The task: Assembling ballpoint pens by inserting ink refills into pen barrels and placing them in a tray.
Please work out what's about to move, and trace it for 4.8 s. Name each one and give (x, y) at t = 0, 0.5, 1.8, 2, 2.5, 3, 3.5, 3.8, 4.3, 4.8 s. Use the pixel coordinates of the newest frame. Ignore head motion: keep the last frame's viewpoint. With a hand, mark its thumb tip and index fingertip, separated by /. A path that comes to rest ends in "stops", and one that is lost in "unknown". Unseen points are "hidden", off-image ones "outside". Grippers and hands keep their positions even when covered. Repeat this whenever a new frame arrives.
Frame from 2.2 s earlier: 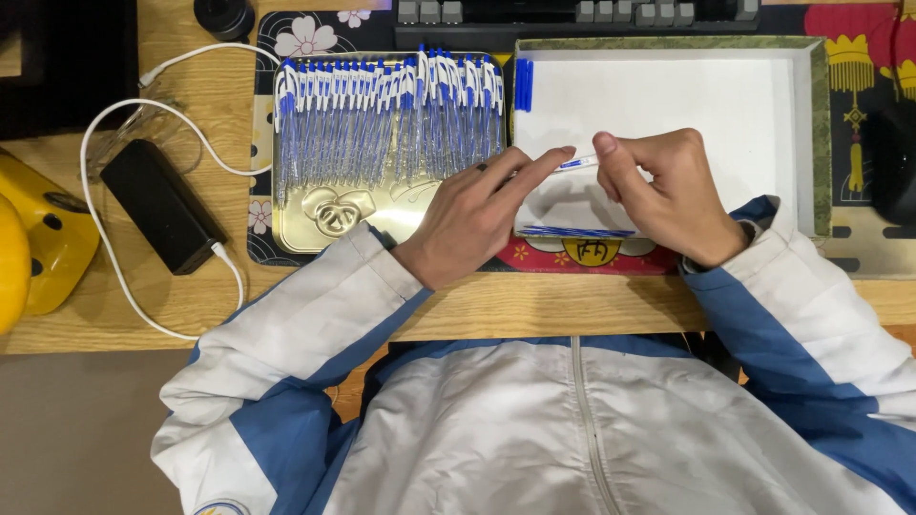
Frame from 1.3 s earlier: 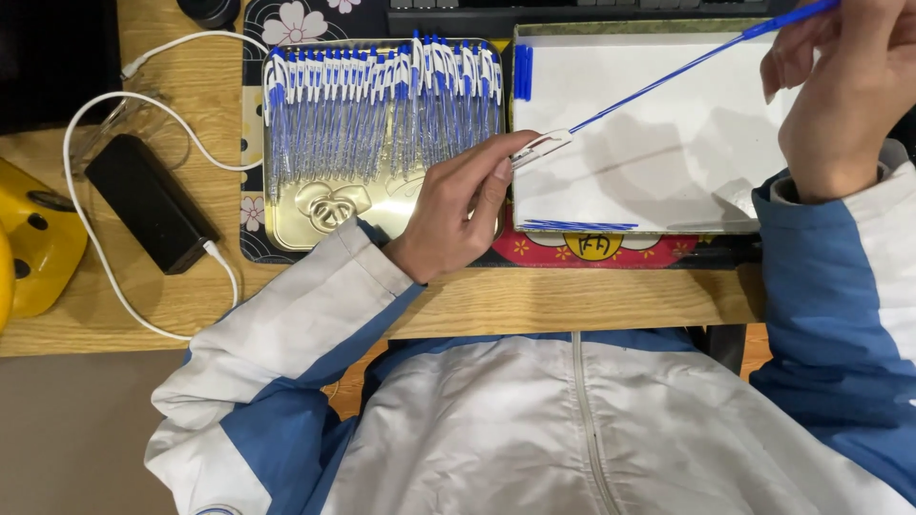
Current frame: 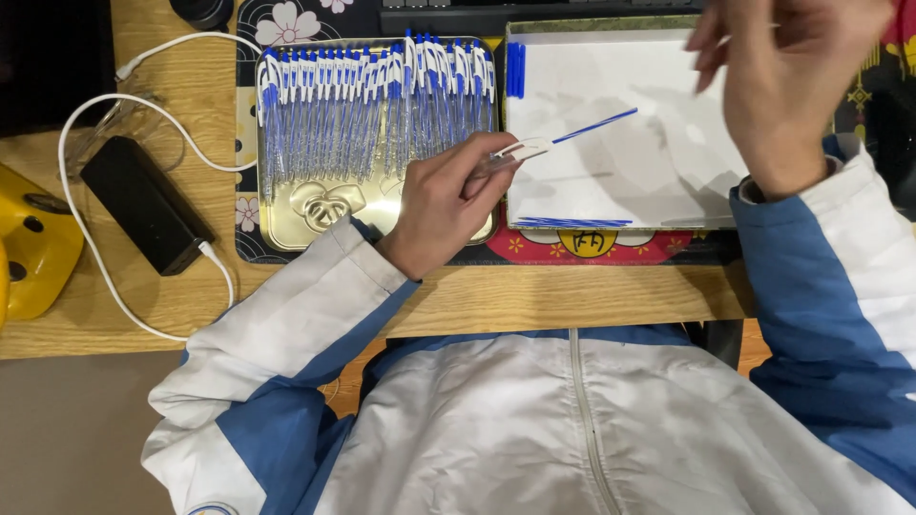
clear pen barrel with white top: (495, 163) (507, 167) (507, 159) (505, 160) (507, 158) (511, 166) (508, 167) (512, 166) stops
blue pen plunger: (600, 60) (539, 47) (545, 67) stops
right hand: outside/(703, 27) (549, 97)/(541, 76) (568, 162)/(539, 147) (572, 157)/(543, 149) (573, 153)/(545, 150) (568, 156)/(547, 155) (561, 161)/(549, 163) (567, 163)/(555, 165) (563, 161)/(551, 161) (562, 164)/(547, 161)

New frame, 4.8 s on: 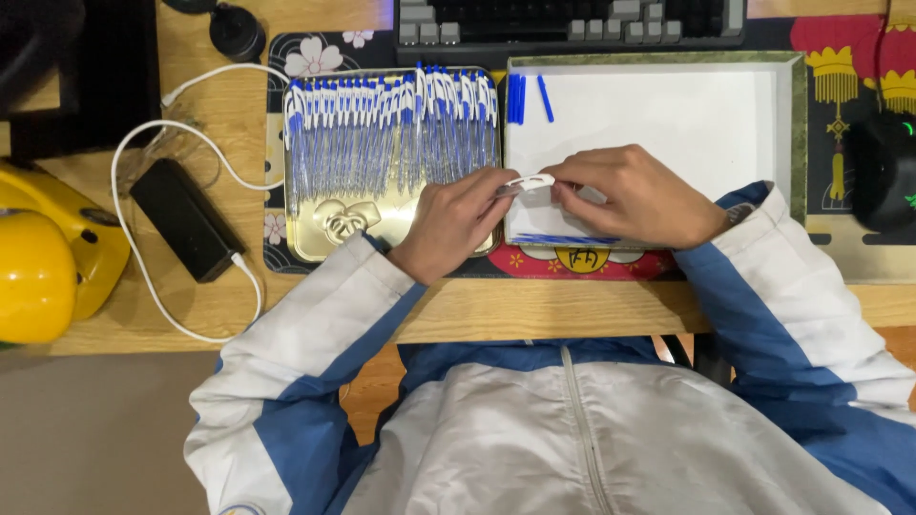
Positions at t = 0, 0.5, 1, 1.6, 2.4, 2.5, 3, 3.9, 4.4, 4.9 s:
clear pen barrel with white top: (511, 187) (513, 190) (507, 185) (508, 186) (507, 188) (512, 185) (512, 187) (499, 173) (506, 181) (510, 187)
blue pen plunger: (545, 99) (545, 99) (545, 99) (545, 99) (545, 99) (542, 94) (521, 94) stops
blue ink refill: hidden hidden (562, 182) (542, 229) hidden hidden hidden hidden hidden hidden
left hand: (509, 193)/(521, 178) (513, 195)/(522, 179) (506, 191)/(518, 176) (505, 189)/(520, 176) (511, 194)/(523, 175) (508, 192)/(520, 174) (509, 193)/(518, 179) (488, 179)/(514, 175) (500, 185)/(519, 184) (507, 187)/(523, 186)
right hand: (552, 193)/(540, 189) (554, 188)/(544, 184) (563, 185)/(562, 180) (560, 230)/(543, 225) (568, 146)/(565, 115) (556, 144)/(552, 103) (551, 154)/(525, 108) (551, 184)/(538, 168) (542, 190)/(538, 186) (548, 196)/(547, 191)

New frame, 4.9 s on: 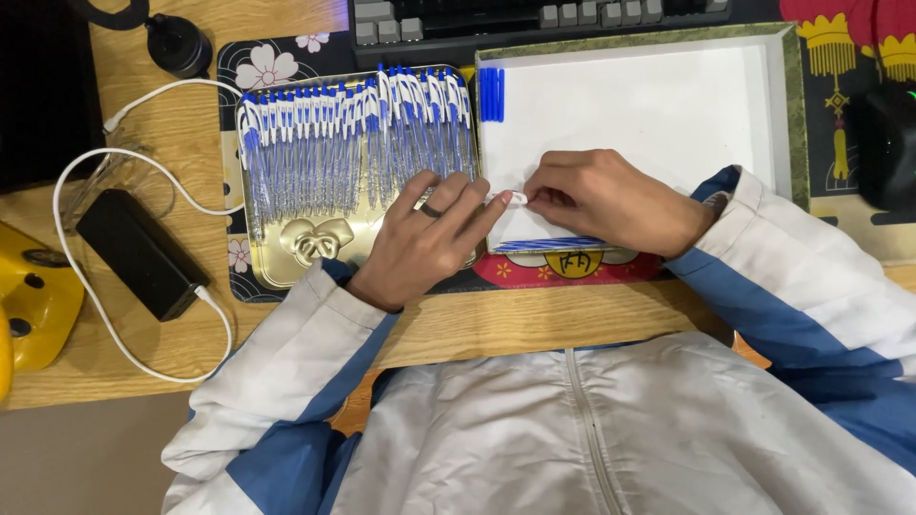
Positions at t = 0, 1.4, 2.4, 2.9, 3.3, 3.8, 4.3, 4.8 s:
clear pen barrel with white top: (490, 200) (490, 199) (704, 149) (706, 186) (705, 205) (706, 207) hidden hidden
left hand: (485, 201)/(503, 199) (472, 197)/(507, 182) (478, 197)/(495, 163) (467, 194)/(488, 159) (462, 192)/(480, 162) (449, 192)/(457, 156) (439, 183)/(438, 145) (426, 185)/(417, 148)
right hand: (532, 206)/(531, 200) (703, 68)/(710, 62) (749, 152)/(739, 128) (711, 173)/(706, 155) (708, 186)/(700, 178) (682, 189)/(682, 184) (641, 189)/(634, 183) (652, 200)/(651, 196)

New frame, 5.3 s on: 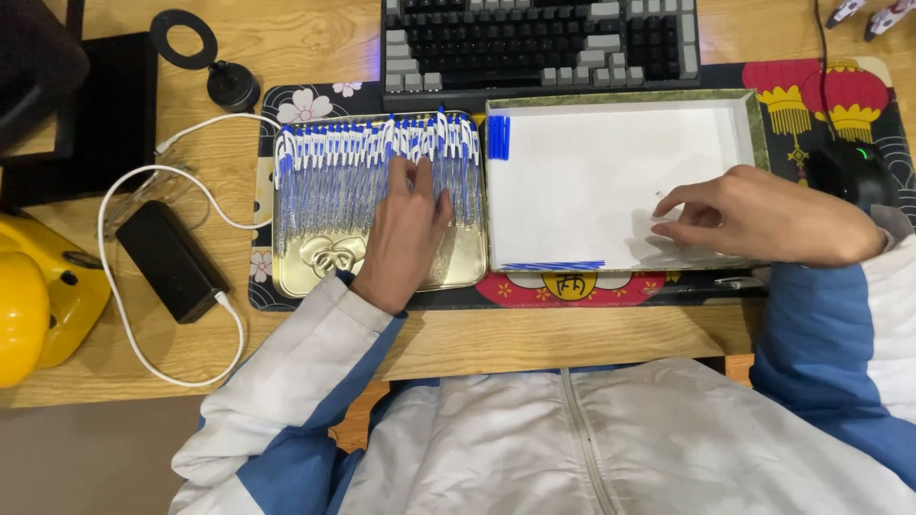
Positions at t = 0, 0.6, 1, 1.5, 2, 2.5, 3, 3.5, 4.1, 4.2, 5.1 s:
clear pen barrel with white top: (411, 175) (405, 169) (452, 161) (557, 148) (549, 154) (553, 159) (553, 158) (541, 211) (530, 197) (529, 203) (516, 204)
blue pen plunger: hidden hidden (485, 126) (606, 112) (596, 112) (592, 112) (582, 114) (587, 143) (592, 177) (590, 178) (560, 155)
left hand: (445, 191)/(431, 169) (424, 177)/(414, 156) (459, 166)/(459, 134) (543, 168)/(568, 128) (539, 171)/(560, 133) (542, 177)/(560, 137) (541, 186)/(557, 142) (521, 217)/(553, 195) (516, 213)/(542, 180) (516, 213)/(542, 180) (503, 211)/(528, 188)
right hand: (664, 235)/(656, 223) (586, 198)/(583, 197) (551, 201)/(548, 207) (555, 210)/(537, 206) (564, 209)/(547, 210) (570, 202)/(553, 206) (566, 199)/(543, 202) (578, 164)/(598, 195) (599, 138)/(626, 207) (597, 139)/(626, 207) (579, 155)/(568, 141)

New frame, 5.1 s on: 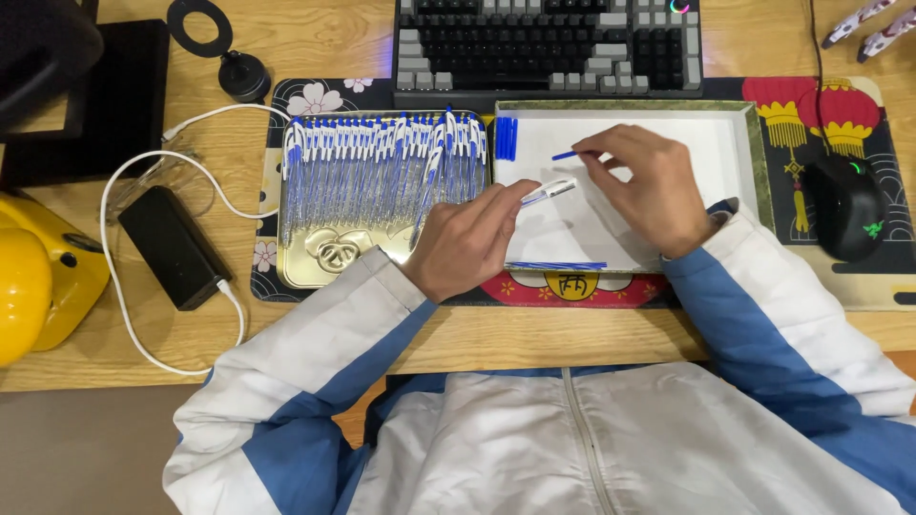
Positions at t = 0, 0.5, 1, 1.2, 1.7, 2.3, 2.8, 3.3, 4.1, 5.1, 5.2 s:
clear pen barrel with white top: (527, 199) (529, 205) (532, 206) (533, 211) (535, 208) (527, 202) (514, 184) (514, 184) (510, 168) (526, 168) (526, 169)
blue pen plunger: (570, 154) (527, 153) stops
blue ink refill: hidden hidden hidden hidden hidden hidden hidden hidden (587, 163) (547, 266) (547, 267)
left hand: (514, 206)/(539, 185) (517, 212)/(542, 189) (521, 212)/(542, 191) (522, 216)/(543, 195) (525, 213)/(546, 196) (522, 207)/(539, 191) (497, 199)/(529, 176) (502, 189)/(530, 180) (484, 187)/(517, 168) (499, 180)/(530, 160) (499, 181)/(529, 160)
right hand: (587, 156)/(577, 142) (545, 214)/(537, 181) (537, 226)/(557, 213) (532, 225)/(546, 208) (541, 216)/(520, 171) (534, 214)/(542, 191) (565, 184)/(552, 165) (568, 186)/(569, 175) (631, 171)/(630, 163) (552, 270)/(534, 270) (551, 275)/(531, 272)

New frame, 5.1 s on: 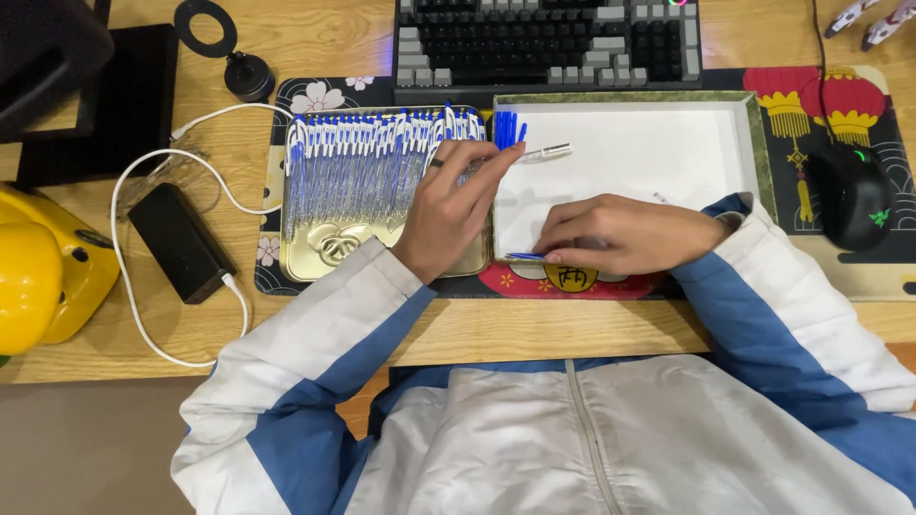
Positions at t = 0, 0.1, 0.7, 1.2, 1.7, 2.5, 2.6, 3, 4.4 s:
clear pen barrel with white top: (521, 157) (521, 158) (525, 172) (525, 196) (526, 194) (524, 168) stops
left hand: (495, 171)/(523, 148) (494, 172)/(523, 149) (499, 178)/(527, 166) (521, 195)/(540, 194) (519, 195)/(541, 190) (494, 174)/(525, 156) (493, 174)/(523, 158) (493, 175)/(523, 159) (485, 181)/(521, 160)
right hand: (548, 259)/(530, 260) (546, 264)/(527, 261) (569, 207)/(555, 163) (573, 212)/(563, 196) (579, 213)/(574, 210) (720, 165)/(738, 160) (726, 197)/(734, 186) (726, 230)/(726, 232) (735, 176)/(732, 164)

